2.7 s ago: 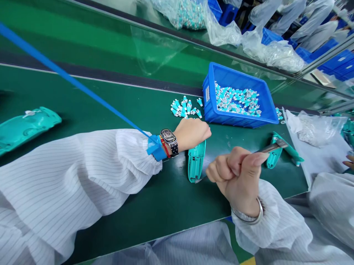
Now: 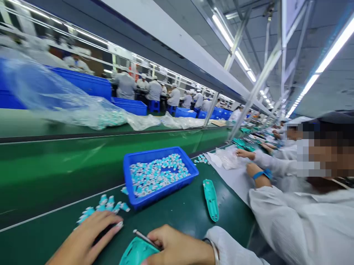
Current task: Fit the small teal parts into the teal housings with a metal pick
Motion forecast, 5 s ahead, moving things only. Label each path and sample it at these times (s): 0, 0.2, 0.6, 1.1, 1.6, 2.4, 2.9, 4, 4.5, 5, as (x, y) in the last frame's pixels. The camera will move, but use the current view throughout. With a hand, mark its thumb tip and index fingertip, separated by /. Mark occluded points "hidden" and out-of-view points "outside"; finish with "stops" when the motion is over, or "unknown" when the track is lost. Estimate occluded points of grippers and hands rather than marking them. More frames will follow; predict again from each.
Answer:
metal pick: (148, 241) (153, 235) (156, 237) (158, 239) (157, 245) (199, 207) hidden (119, 264) outside outside
teal housing: (138, 255) (160, 261) outside (171, 264) outside (207, 220) hidden (215, 209) stops
small teal and white part: hidden hidden (129, 245) (130, 252) (131, 261) (183, 209) hidden hidden hidden hidden
left hand: (115, 230)/(121, 223) (127, 221)/(126, 224) (131, 236)/(128, 242) (132, 245)/(125, 256) (133, 253)/(123, 264) outside outside (124, 254)/(117, 261) (126, 255)/(119, 263) (124, 257)/(118, 264)
right hand: outside/(145, 261) outside/(140, 258) outside/(141, 262) outside outside (191, 224)/(192, 219) unknown

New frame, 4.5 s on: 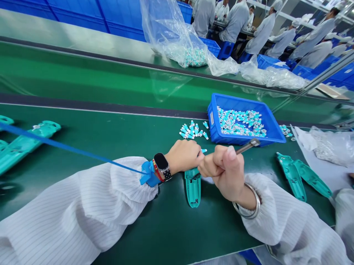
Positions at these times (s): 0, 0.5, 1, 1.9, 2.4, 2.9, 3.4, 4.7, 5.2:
metal pick: (224, 158) (222, 159) (228, 160) (246, 174) (231, 187) (232, 186) (241, 197) (225, 180) (207, 146)
teal housing: (193, 184) (192, 183) (191, 184) (192, 184) (192, 184) (193, 185) (193, 184) (194, 183) (179, 172)
left hand: (200, 157)/(194, 158) (200, 157)/(194, 159) (201, 153)/(194, 157) (203, 152)/(195, 157) (203, 151)/(196, 155) (203, 152)/(196, 156) (203, 152)/(196, 156) (205, 153)/(198, 154) (191, 143)/(187, 150)
right hand: (229, 146)/(225, 169) (228, 148)/(223, 171) (234, 145)/(231, 170) (246, 168)/(245, 186) (231, 182)/(235, 200) (234, 184)/(236, 200) (234, 197)/(233, 212) (231, 172)/(230, 194) (204, 152)/(203, 147)

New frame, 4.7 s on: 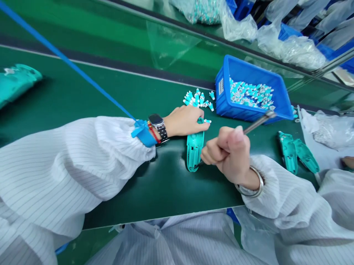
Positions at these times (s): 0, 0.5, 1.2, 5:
metal pick: (232, 140) (208, 119) (227, 112) (239, 135)
teal housing: (195, 147) (182, 134) (175, 146) hidden
left hand: (207, 125)/(198, 126) (193, 111)/(188, 121) (218, 150)/(209, 136) (57, 172)/(117, 156)
right hand: (243, 127)/(234, 155) (205, 125)/(204, 120) (211, 127)/(208, 129) (236, 135)/(230, 133)

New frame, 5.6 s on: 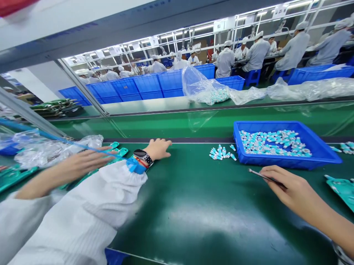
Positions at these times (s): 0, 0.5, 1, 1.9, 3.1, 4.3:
metal pick: (269, 180) (278, 174) (237, 158) (234, 156) (238, 160) (242, 166)
teal housing: (159, 171) (172, 172) (188, 178) (224, 191) stops
left hand: (172, 155)/(173, 148) (184, 158)/(181, 157) unknown
right hand: (266, 180)/(259, 180) (267, 162)/(257, 166) (240, 143)/(240, 166) (235, 137)/(239, 161) (246, 145)/(243, 165) (248, 158)/(245, 174)

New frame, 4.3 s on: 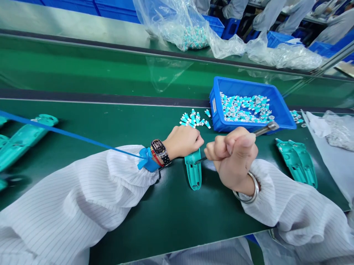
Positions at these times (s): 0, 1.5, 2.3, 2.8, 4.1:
metal pick: (232, 145) (237, 141) (229, 170) (230, 139) (226, 156)
right hand: (249, 135)/(231, 155) (249, 122)/(235, 150) (233, 165)/(225, 184) (223, 116)/(221, 141) (231, 130)/(222, 156)

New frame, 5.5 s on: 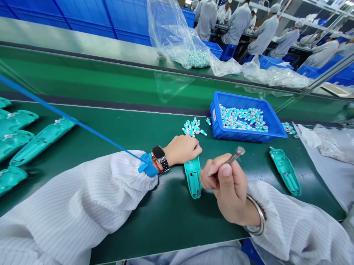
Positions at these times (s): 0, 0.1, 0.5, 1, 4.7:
metal pick: (220, 171) (220, 171) (221, 178) (203, 130) (224, 130)
teal housing: (193, 175) (193, 176) (192, 174) (188, 162) (258, 156)
small teal and white part: hidden hidden hidden (198, 132) (254, 146)
left hand: (198, 147)/(193, 154) (198, 147)/(192, 154) (202, 150)/(194, 154) (197, 147)/(191, 147) (204, 145)/(199, 148)
right hand: (223, 168)/(212, 179) (224, 168)/(213, 179) (217, 177)/(209, 186) (202, 134)/(199, 134) (245, 100)/(226, 135)

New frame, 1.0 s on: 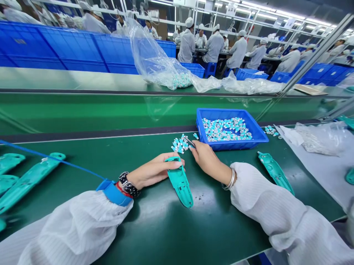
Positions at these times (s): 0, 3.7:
metal pick: (194, 145) (201, 149)
teal housing: (179, 182) (241, 167)
small teal and white part: (190, 146) (241, 155)
left hand: (184, 165)/(181, 165) (195, 160)/(191, 164)
right hand: (192, 149)/(191, 149) (211, 123)/(205, 152)

